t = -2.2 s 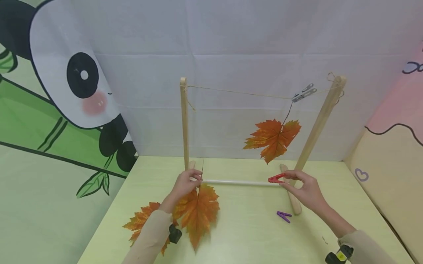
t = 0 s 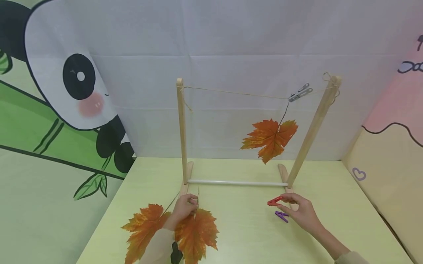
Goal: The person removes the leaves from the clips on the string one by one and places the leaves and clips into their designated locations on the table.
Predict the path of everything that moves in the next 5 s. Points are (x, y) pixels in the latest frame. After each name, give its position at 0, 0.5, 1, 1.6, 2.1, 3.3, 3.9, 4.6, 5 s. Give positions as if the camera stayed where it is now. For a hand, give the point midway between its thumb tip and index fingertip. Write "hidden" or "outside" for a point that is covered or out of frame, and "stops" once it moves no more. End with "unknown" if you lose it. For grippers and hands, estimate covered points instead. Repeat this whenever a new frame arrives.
orange maple leaf: (196, 232) (197, 232) (197, 232) (198, 231) (206, 236) stops
red clothespin: (275, 202) (275, 205) (275, 211) (279, 218) (282, 223) (282, 228) stops
left hand: (193, 202) (193, 201) (192, 202) (191, 202) (188, 199) (185, 195) (191, 195) (212, 184) (222, 177)
right hand: (273, 202) (273, 204) (272, 209) (274, 217) (278, 222) (281, 229) (280, 230) (282, 213) (281, 197)

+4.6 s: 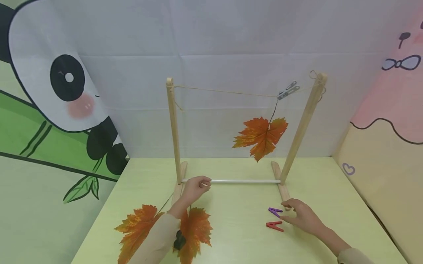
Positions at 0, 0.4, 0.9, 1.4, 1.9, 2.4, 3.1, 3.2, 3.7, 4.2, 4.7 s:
orange maple leaf: (262, 136) (262, 136) (262, 136) (262, 136) (262, 136) (262, 136) (262, 136) (262, 136) (270, 137) (270, 135) (272, 138)
left hand: (205, 184) (215, 176) (224, 168) (234, 157) (242, 147) (249, 135) (262, 127) (264, 124) (268, 117) stops
right hand: (274, 210) (273, 194) (273, 173) (277, 150) (278, 134) (282, 117) (283, 105) (283, 103) (284, 103) (288, 102) (292, 101)

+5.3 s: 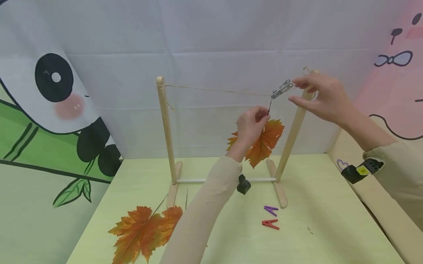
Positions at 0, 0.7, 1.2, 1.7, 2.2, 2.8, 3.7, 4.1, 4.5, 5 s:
orange maple leaf: (264, 140) (263, 140) (263, 140) (262, 141) (260, 142) (251, 147) (239, 156) (231, 163) (221, 173) (210, 182)
gray clothespin: (282, 89) (283, 88) (281, 90) (281, 92) (285, 84) (285, 81) (278, 107) (276, 116) (274, 126) (271, 135)
left hand: (263, 115) (263, 115) (263, 115) (262, 116) (261, 116) (252, 122) (240, 130) (233, 137) (221, 146) (208, 152)
right hand: (285, 93) (282, 86) (279, 86) (281, 88) (286, 81) (286, 80) (277, 107) (275, 117) (272, 127) (269, 137)

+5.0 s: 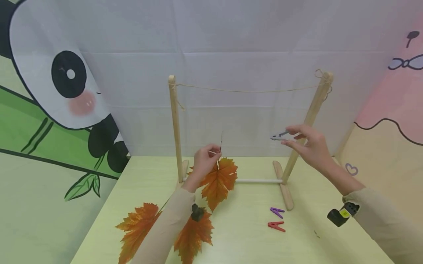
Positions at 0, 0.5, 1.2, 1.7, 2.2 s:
orange maple leaf: (218, 181) (213, 188) (210, 202) (208, 210) (208, 218)
gray clothespin: (281, 136) (280, 147) (280, 156) (279, 162) (277, 168)
left hand: (216, 152) (209, 159) (208, 169) (205, 176) (202, 183)
right hand: (279, 138) (278, 147) (278, 156) (277, 162) (275, 168)

